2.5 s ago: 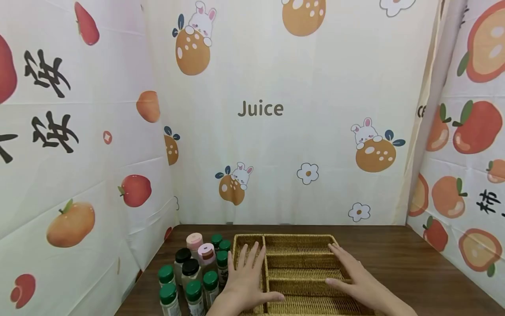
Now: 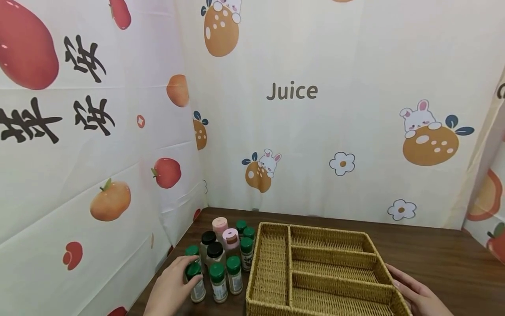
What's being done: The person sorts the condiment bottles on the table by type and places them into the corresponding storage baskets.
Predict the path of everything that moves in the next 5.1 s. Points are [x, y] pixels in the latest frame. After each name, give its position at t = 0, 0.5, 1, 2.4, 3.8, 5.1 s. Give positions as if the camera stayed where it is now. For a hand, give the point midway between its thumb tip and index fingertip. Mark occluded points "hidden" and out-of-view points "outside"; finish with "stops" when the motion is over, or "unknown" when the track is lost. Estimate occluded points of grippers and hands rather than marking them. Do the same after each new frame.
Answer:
green-capped spice bottle: [196, 284] [195, 284] [192, 282] [244, 285] [292, 236] [299, 230]
left hand: [200, 270] [198, 275] [194, 272] [249, 272] [297, 223] [302, 224]

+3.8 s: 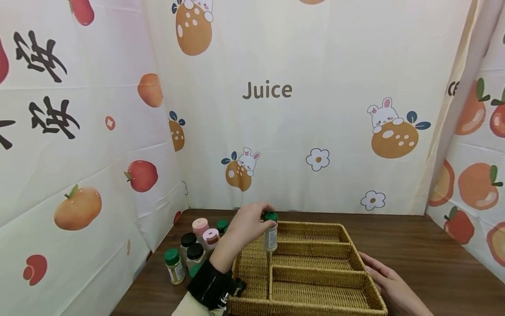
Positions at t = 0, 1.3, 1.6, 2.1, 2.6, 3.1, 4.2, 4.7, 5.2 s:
left hand: [277, 219] [282, 220] [281, 220] [280, 222] [281, 224] [276, 214] [204, 194] [170, 204] [198, 220]

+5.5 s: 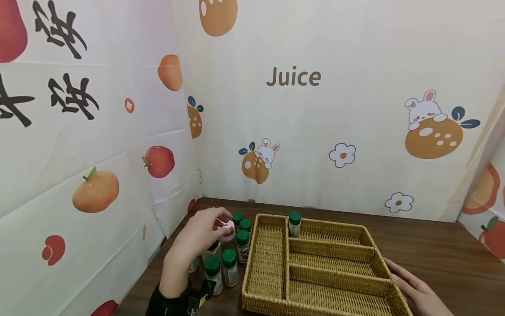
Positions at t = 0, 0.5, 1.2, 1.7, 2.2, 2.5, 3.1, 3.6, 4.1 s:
green-capped spice bottle: [230, 268] [231, 269] [232, 273] [233, 264] [242, 252] [255, 246] [275, 241] [304, 227] [308, 227]
left hand: [230, 230] [235, 259] [232, 263] [232, 253] [243, 240] [255, 232] [276, 233] [302, 215] [312, 219]

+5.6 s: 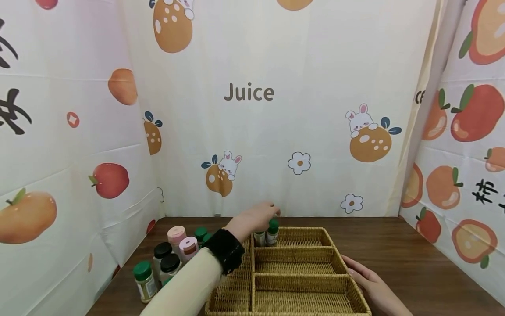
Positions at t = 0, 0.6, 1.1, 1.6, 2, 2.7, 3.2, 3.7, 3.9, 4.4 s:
green-capped bottle of dark spice: [205, 260] [205, 260] [205, 260] [209, 259] [211, 241] [281, 209] [289, 216] [287, 225] [286, 228] [286, 232]
left hand: [273, 222] [233, 213] [209, 251] [206, 255] [212, 236] [281, 205] [290, 209] [288, 219] [287, 223] [287, 229]

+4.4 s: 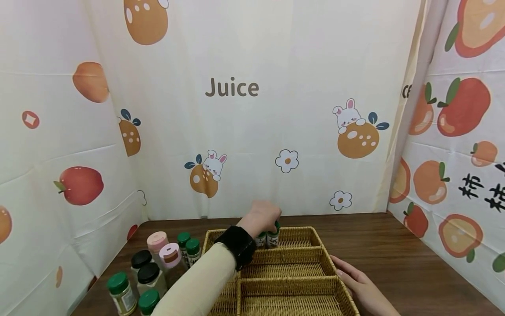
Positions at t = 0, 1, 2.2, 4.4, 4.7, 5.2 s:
pink-capped bottle of brown spice: [172, 261] [172, 261] [172, 261] [181, 229] [209, 229] [227, 239]
left hand: [275, 230] [254, 212] [202, 229] [178, 219] [208, 219] [227, 226]

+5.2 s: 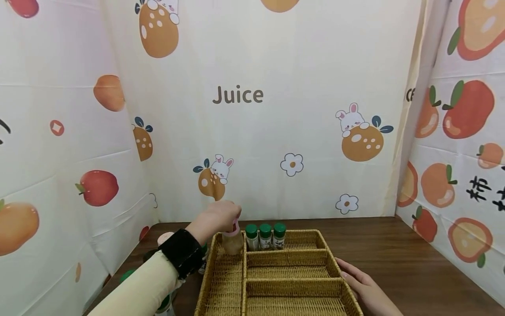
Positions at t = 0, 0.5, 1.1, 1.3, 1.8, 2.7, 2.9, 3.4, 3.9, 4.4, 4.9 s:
green-capped spice bottle: [165, 306] [165, 306] [165, 306] [165, 306] [165, 306] [165, 309] [165, 309] [172, 298] [193, 267] [232, 247] [268, 234]
left hand: [232, 226] [233, 231] [217, 231] [207, 235] [188, 257] [166, 299] [167, 298] [171, 291] [188, 264] [230, 241] [268, 224]

